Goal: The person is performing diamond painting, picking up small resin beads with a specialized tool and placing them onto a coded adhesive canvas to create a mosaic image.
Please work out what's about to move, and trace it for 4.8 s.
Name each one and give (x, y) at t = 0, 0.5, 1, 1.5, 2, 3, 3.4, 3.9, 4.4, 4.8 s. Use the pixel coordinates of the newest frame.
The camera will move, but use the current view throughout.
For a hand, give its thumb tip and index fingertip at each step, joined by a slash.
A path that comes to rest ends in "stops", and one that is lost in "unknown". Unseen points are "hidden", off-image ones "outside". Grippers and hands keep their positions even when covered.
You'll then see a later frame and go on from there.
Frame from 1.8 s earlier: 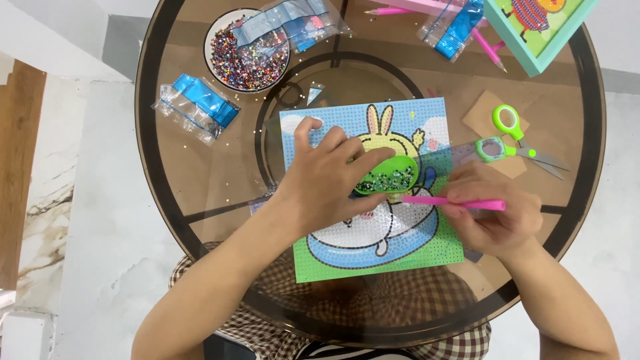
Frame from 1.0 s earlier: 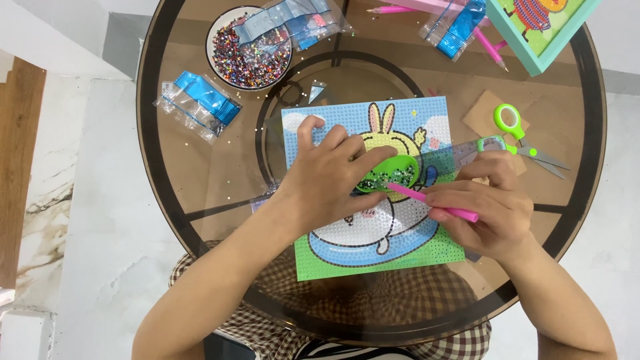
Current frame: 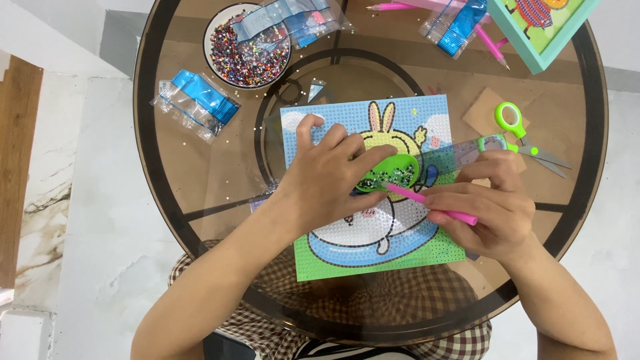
pink diamond painting pen: (428, 202) (429, 203) (458, 204) (446, 210) (440, 209) (437, 217) (520, 163) (491, 189) (503, 227) (515, 228)
green bead tray: (386, 174) (386, 175) (384, 172) (381, 165) (381, 165) (380, 160) (342, 138) (341, 149) stops
transparent blue ruler: (381, 174) (381, 174) (381, 174) (381, 174) (381, 174) (381, 174) (383, 188) (370, 191) (376, 237) (377, 253)
left hand: (387, 191)/(389, 150) (388, 191)/(389, 151) (385, 193)/(387, 148) (381, 183)/(381, 141) (381, 185)/(382, 142) (380, 181)/(382, 136) (351, 155)/(335, 110) (279, 245)/(282, 216) (277, 271)/(282, 253) (284, 300)/(283, 272)
right hand: (427, 216)/(428, 200) (427, 217)/(428, 201) (462, 213)/(455, 200) (441, 208)/(441, 212) (436, 207)/(438, 209) (434, 217)/(438, 218) (487, 171)/(513, 182) (482, 191)/(485, 192) (497, 237)/(501, 232) (494, 247)/(488, 227)

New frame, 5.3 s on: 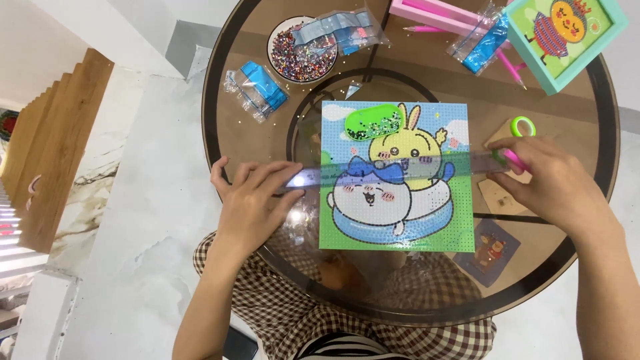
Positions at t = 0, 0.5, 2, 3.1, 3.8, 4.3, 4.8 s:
pink diamond painting pen: (511, 158) (500, 145) (451, 143) (424, 167) (429, 162) (437, 166) (457, 162)
green bead tray: (374, 122) (370, 117) (377, 136) (384, 145) stops
transparent blue ruler: (394, 171) (387, 204) stops
left hand: (303, 191)/(299, 168) (382, 137)/(370, 78) (382, 156)/(378, 119) (366, 167)/(388, 125) (368, 168)/(389, 125) (373, 176)/(387, 126) (270, 68)/(234, 31)
right hand: (494, 181)/(499, 165) (516, 134)/(479, 146) (410, 147)/(411, 138) (386, 161)/(386, 155) (392, 157)/(392, 153) (399, 151)/(402, 147) (418, 141)/(419, 141)

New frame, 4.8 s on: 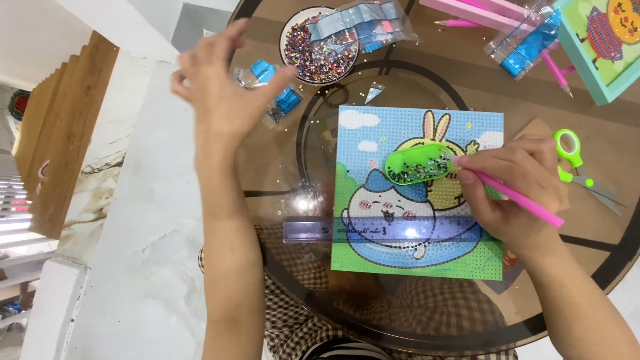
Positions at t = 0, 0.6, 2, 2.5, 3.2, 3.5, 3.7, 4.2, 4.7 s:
pink diamond painting pen: (507, 191) (498, 190) (493, 176) (472, 183) (492, 171) (474, 169) (466, 170) (455, 173) (449, 179)
strip of blue bead packets: (272, 90) (289, 96) (423, 183) (388, 185) (374, 178) (377, 177) (387, 175) (385, 176) (381, 179)
left hand: (290, 71)/(249, 27) (297, 115)/(287, 119) (425, 169)/(409, 179) (380, 168)/(405, 156) (366, 166)/(395, 152) (368, 163)/(405, 151) (376, 163)/(415, 155) (384, 162)/(412, 157) (384, 151)/(407, 148)
right hand: (459, 163)/(461, 163) (453, 167)/(456, 164) (439, 167)/(457, 160) (423, 178)/(438, 167) (462, 159)/(459, 159) (434, 165)/(441, 153) (430, 166)/(437, 153) (412, 172)/(431, 161) (409, 172)/(425, 168)

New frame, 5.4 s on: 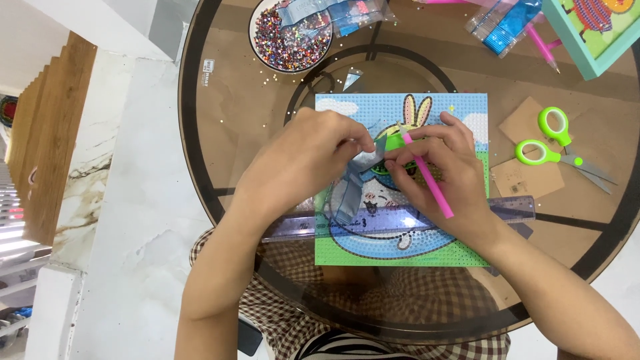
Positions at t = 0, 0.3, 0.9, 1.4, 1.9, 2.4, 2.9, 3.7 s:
pink diamond painting pen: (426, 172) (428, 170) (428, 172) (426, 175) (426, 173) (438, 169) (445, 165) (448, 169)
strip of blue bead packets: (357, 174) (354, 176) (345, 181) (348, 175) (349, 176) (372, 153) (383, 152) (384, 150)
left hand: (351, 140)/(370, 156) (358, 149)/(368, 160) (372, 167)/(364, 160) (371, 168)/(370, 109) (373, 162)/(370, 134) (386, 158)/(375, 138) (371, 156)/(386, 137) (364, 159)/(371, 129)
right hand: (390, 164)/(401, 162) (390, 163)/(403, 159) (392, 163)/(403, 161) (391, 166)/(402, 166) (387, 165)/(404, 161) (389, 166)/(411, 160) (396, 160)/(418, 159) (393, 164)/(418, 164)

